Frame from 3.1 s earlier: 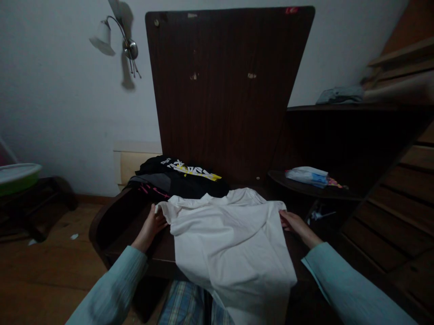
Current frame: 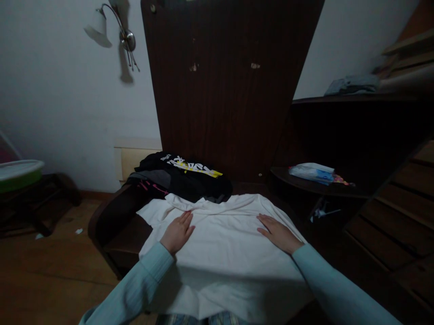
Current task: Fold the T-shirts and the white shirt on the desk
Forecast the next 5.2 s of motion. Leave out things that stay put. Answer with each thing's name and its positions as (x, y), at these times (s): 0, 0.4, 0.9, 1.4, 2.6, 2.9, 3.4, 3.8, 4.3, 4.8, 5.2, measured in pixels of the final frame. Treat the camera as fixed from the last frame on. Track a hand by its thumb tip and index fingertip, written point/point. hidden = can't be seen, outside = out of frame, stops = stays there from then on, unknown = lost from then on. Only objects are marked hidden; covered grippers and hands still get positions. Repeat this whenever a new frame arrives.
left hand: (193, 228)/(194, 218) (197, 212)/(192, 210) (194, 199)/(193, 202) (198, 198)/(196, 194) (198, 215)/(200, 209) (199, 216)/(203, 209) (204, 208)/(203, 209) (205, 202)/(204, 203) (205, 200)/(203, 198) (204, 201)/(207, 196) (202, 202)/(202, 202)
right hand: (258, 230)/(255, 221) (252, 211)/(250, 206) (248, 204)/(247, 203) (247, 203)/(249, 200) (247, 217)/(251, 208) (247, 217)/(250, 208) (247, 211)/(248, 211) (245, 206)/(245, 203) (248, 203)/(248, 203) stops

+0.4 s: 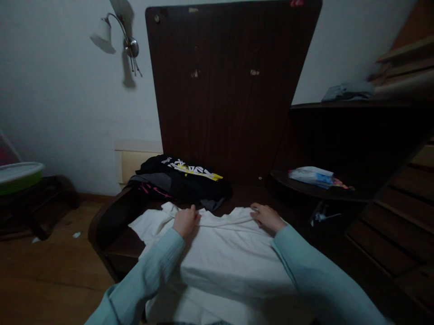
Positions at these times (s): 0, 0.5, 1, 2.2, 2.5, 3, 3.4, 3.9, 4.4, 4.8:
left hand: (198, 216)/(193, 214) (194, 202)/(194, 206) (198, 201)/(197, 197) (199, 219)/(201, 213) (199, 220)/(204, 213) (205, 212)/(204, 213) (205, 206)/(204, 207) (206, 203)/(204, 202) (205, 204)/(207, 200) (202, 205)/(203, 206)
right hand: (253, 215)/(251, 210) (249, 208)/(247, 207) (248, 207)/(250, 204) (248, 221)/(251, 212) (248, 221)/(251, 212) (248, 215)/(249, 215) (246, 210)/(246, 207) (249, 207)/(248, 207) stops

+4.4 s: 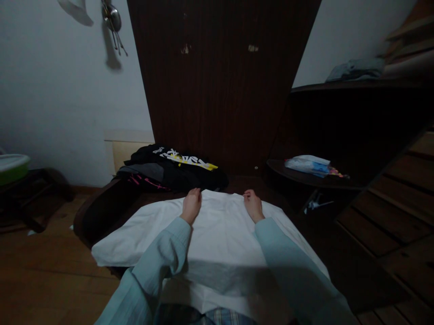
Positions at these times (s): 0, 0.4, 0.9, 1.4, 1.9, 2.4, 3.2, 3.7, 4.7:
left hand: (199, 194)/(201, 190) (196, 195)/(197, 196) (196, 194)/(196, 195) (201, 200)/(200, 202) (200, 203)/(200, 203) (201, 204)/(202, 201) (214, 215)/(216, 204) unknown
right hand: (246, 195)/(243, 193) (244, 198)/(241, 195) (244, 198)/(240, 195) (240, 201)/(237, 198) (237, 202)/(236, 197) (232, 201)/(232, 191) (228, 205)/(228, 193) (221, 215)/(220, 201) (224, 214)/(223, 201)

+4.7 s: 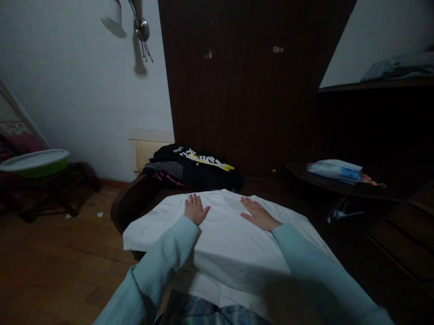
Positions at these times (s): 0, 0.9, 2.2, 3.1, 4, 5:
white T-shirt: (232, 246) (230, 248) (232, 247) (234, 248) (236, 252) (241, 257)
left hand: (209, 207)/(198, 198) (203, 209)/(200, 199) (169, 202)/(161, 201) (194, 204)/(194, 206) (202, 222)/(201, 222) (206, 261)/(202, 267)
right hand: (241, 214)/(239, 201) (210, 218)/(209, 206) (210, 217)/(209, 206) (211, 217)/(209, 206) (212, 219)/(209, 207) (214, 215)/(217, 216)

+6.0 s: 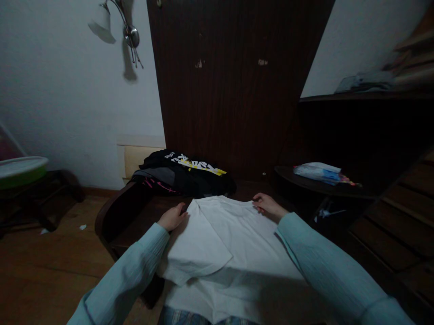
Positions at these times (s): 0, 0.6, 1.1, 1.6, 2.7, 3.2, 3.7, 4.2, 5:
white T-shirt: (237, 255) (240, 253) (234, 242) (232, 248) stops
left hand: (187, 213)/(186, 207) (195, 197)/(192, 197) (206, 207)/(202, 191) (184, 221)/(182, 220) (167, 237)/(171, 233) stops
right hand: (250, 204)/(252, 201) (269, 201)/(271, 200) (246, 196)/(245, 193) (214, 213)/(219, 213) (218, 209)/(217, 206) (219, 211)/(218, 206) (219, 211)/(218, 207) (219, 213)/(218, 209) (223, 221)/(220, 208)

